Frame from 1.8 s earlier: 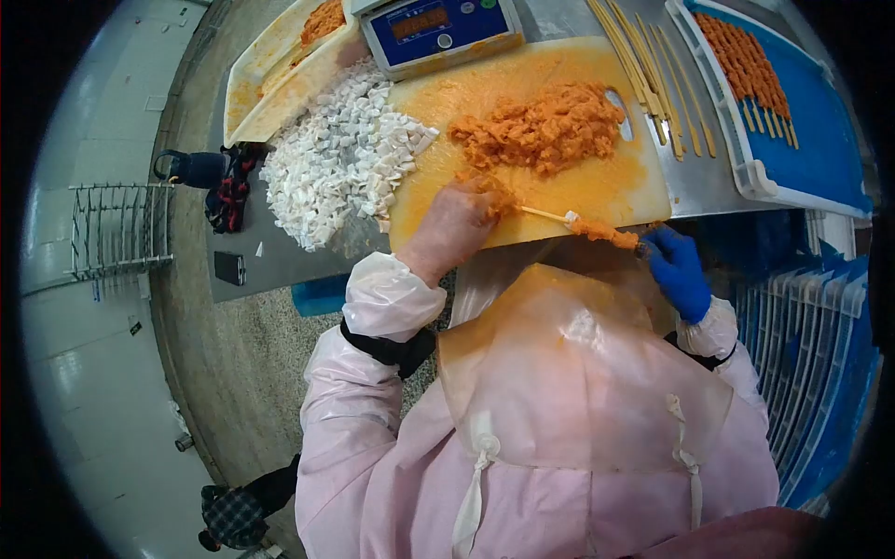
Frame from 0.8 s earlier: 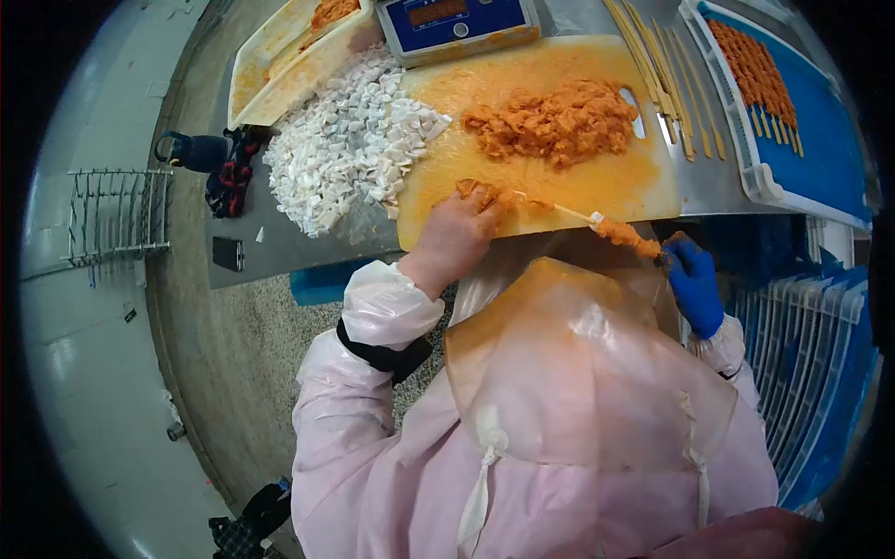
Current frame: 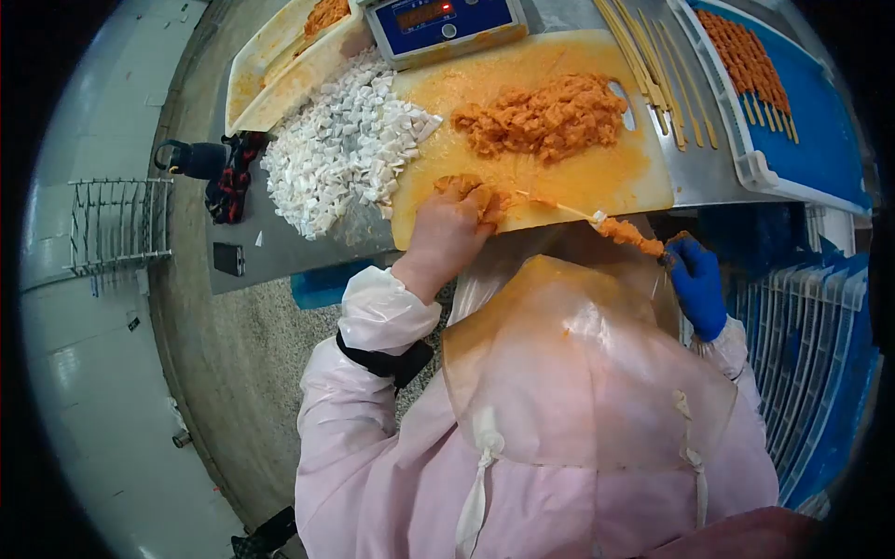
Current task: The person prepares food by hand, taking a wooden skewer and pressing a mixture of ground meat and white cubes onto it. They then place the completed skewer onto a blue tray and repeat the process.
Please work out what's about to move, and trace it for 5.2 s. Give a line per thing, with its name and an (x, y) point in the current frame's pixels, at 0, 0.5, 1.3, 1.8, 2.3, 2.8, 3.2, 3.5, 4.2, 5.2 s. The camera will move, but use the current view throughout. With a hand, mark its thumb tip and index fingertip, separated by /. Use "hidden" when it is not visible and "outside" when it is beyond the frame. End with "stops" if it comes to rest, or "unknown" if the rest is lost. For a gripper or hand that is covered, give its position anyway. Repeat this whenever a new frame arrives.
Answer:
wooden skewer with meat: (603, 222) (595, 224) (588, 223) (572, 215) (569, 214) (546, 209) (533, 206) (532, 204) (528, 213) (583, 143)
left hand: (489, 213)/(489, 194) (485, 212)/(491, 195) (479, 213)/(491, 194) (483, 214)/(493, 195) (499, 214)/(510, 195) (495, 211)/(506, 191) (493, 213)/(506, 192) (495, 211)/(510, 192) (491, 215)/(504, 198) (525, 136)/(535, 113)
right hand: (666, 255)/(664, 257) (662, 254)/(659, 252) (654, 245)/(653, 242) (641, 233)/(643, 230) (638, 233)/(638, 230) (614, 227)/(611, 223) (610, 230)/(600, 224) (607, 239)/(601, 228) (579, 238)/(580, 236) (652, 212)/(640, 216)

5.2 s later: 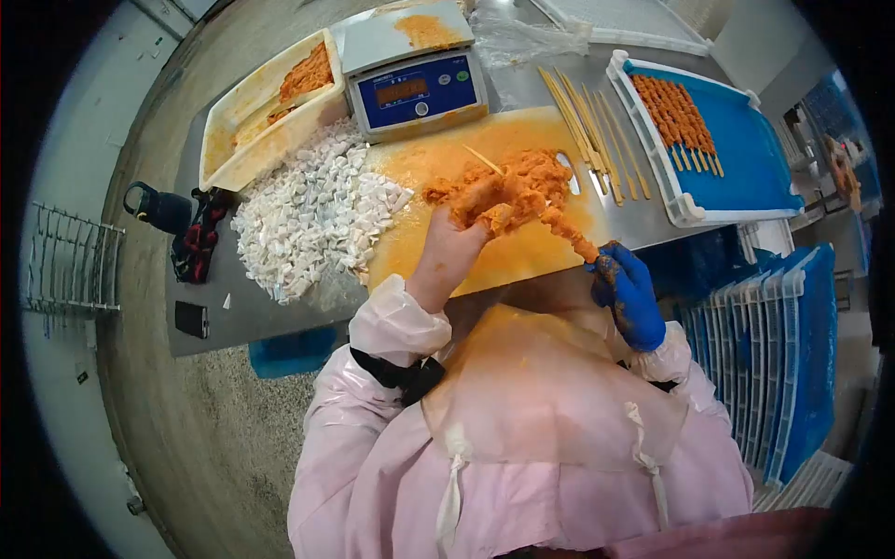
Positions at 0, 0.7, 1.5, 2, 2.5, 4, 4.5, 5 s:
wooden skewer with meat: (543, 210) (532, 216) (538, 219) (527, 259) (533, 277) (494, 269) (485, 264) (502, 260)
small white cube: hidden hidden hidden (441, 251) (444, 252) hidden hidden (459, 243)
left hand: (501, 207)/(506, 188) (514, 206)/(521, 188) (407, 201)/(406, 200) (433, 250)/(433, 246) (438, 257)/(435, 250) (446, 259)/(447, 247) (446, 262)/(447, 247) (435, 234)/(436, 218)
right hand: (602, 258)/(592, 264) (587, 263)/(583, 272) (597, 264)/(591, 268) (592, 289)/(587, 294) (595, 301)/(592, 297) (560, 300)/(559, 296) (547, 293)/(547, 290) (562, 287)/(560, 286)

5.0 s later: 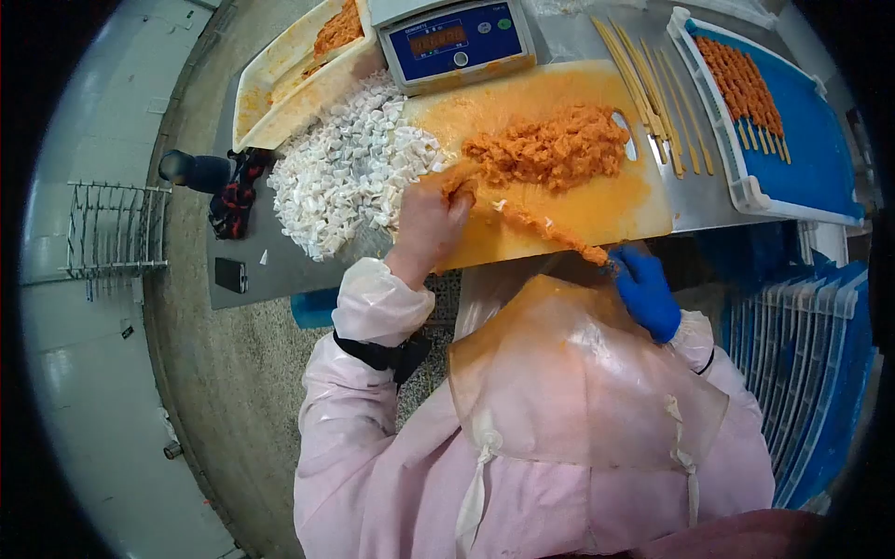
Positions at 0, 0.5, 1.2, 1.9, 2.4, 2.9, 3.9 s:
wooden skewer with meat: (545, 226) (584, 237) (602, 243) (588, 265) (585, 259) (576, 255) (572, 247)
small white cube: (499, 205) (543, 213) (564, 216) (549, 245) (545, 240) (537, 236) (530, 233)
left hand: (471, 195)/(473, 177) (464, 161)/(467, 147) (498, 238)/(507, 219) (495, 236)/(501, 219) (499, 236)/(506, 220) (492, 236)/(500, 218) (489, 237)/(501, 221)
right hand: (608, 264)/(607, 262) (647, 278)/(643, 275) (663, 286)/(660, 288) (655, 303)/(652, 300) (650, 295)/(647, 294) (646, 285)/(642, 285) (643, 271)/(640, 267)

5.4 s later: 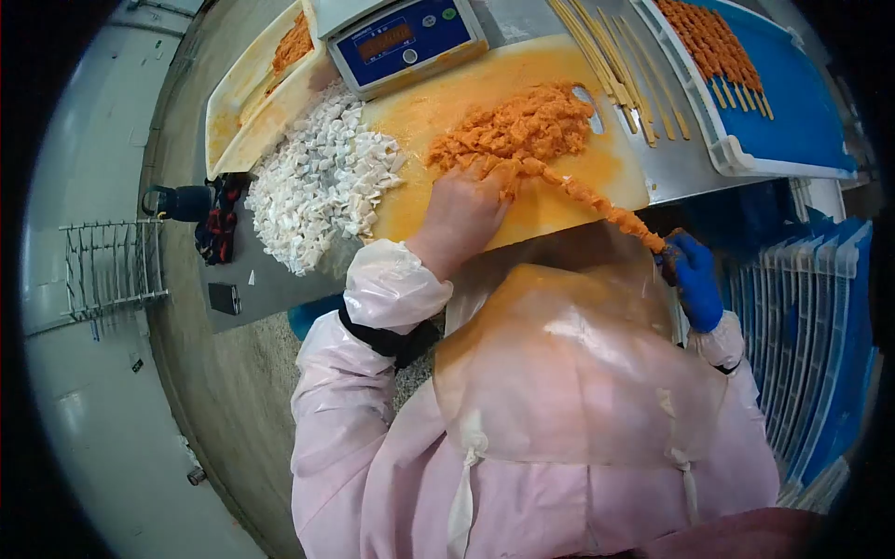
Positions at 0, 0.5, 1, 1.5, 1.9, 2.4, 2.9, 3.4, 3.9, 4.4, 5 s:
wooden skewer with meat: (594, 201) (645, 213) (641, 218) (639, 222) (641, 224) (642, 224) (604, 232) (578, 236) (571, 233) (565, 230) (562, 229)
left hand: (504, 200)/(508, 173) (505, 193)/(512, 178) (500, 184)/(504, 172) (502, 197)/(501, 190) (515, 189)/(504, 178) (509, 201)/(508, 196) (487, 222)/(489, 201) (481, 223)/(480, 206) (475, 221)/(468, 207) (484, 214)/(479, 205) (484, 223)/(493, 207)
right hand: (665, 250)/(659, 250) (695, 265)/(688, 259) (695, 278)/(686, 275) (692, 280)/(684, 278) (694, 284)/(687, 280) (693, 284)/(687, 280) (672, 283)/(668, 282) (654, 273)/(651, 276) (650, 269)/(647, 271) (646, 261)/(647, 261) (639, 260)/(637, 261)

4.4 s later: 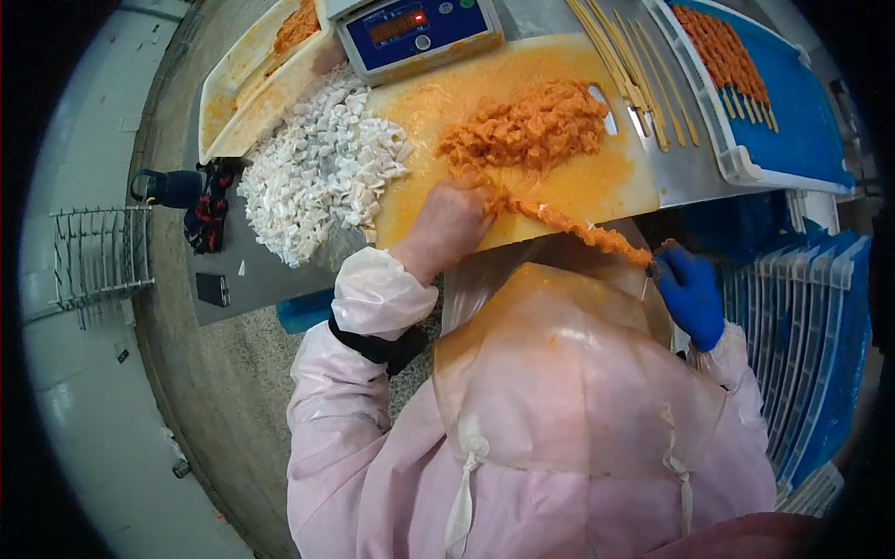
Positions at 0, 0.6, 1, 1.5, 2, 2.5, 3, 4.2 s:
wooden skewer with meat: (579, 229) (575, 228) (572, 171) outside outside outside outside (677, 161)
left hand: (495, 209)/(491, 200) (494, 218)/(505, 203) (464, 189)/(470, 163) (425, 209)/(421, 185) (419, 210)/(415, 185) (417, 215)/(415, 191) (419, 204)/(417, 179) (642, 104)/(645, 57)
right hand: (656, 264)/(657, 264) (648, 263)/(645, 264) (645, 221)/(637, 223) outside/(533, 7) outside outside (579, 3)/(564, 3) (691, 264)/(679, 264)

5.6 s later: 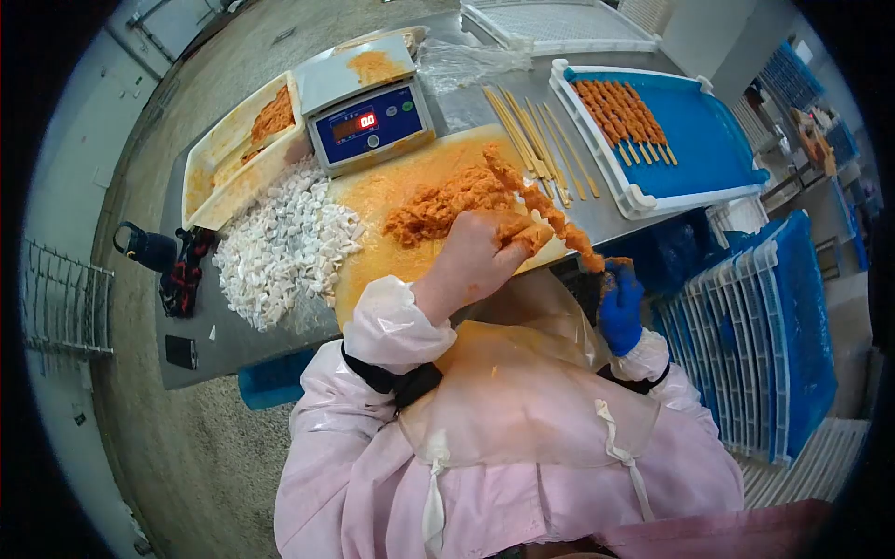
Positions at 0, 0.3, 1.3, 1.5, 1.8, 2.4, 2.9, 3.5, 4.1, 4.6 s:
wooden skewer with meat: (547, 210) (547, 212) (542, 232) (542, 236) (545, 228) (524, 188) (577, 178) (582, 172) (578, 176) (670, 127)
left hand: (532, 245)/(534, 231) (477, 211)/(482, 172) (480, 217)/(500, 191) (482, 225)/(502, 200) (501, 221)/(510, 193) (549, 219)/(557, 206) (521, 199)/(539, 196) (596, 233)/(590, 234) (578, 222)/(587, 228) (524, 210)/(534, 202)
right hand: (607, 277)/(602, 264) (615, 280)/(613, 263) (612, 284)/(611, 265) (610, 287)/(609, 269) (610, 279)/(609, 265) (588, 269)/(582, 259) (599, 263)/(584, 262) (601, 261)/(590, 267) (597, 264)/(589, 273) (686, 206)/(671, 204)

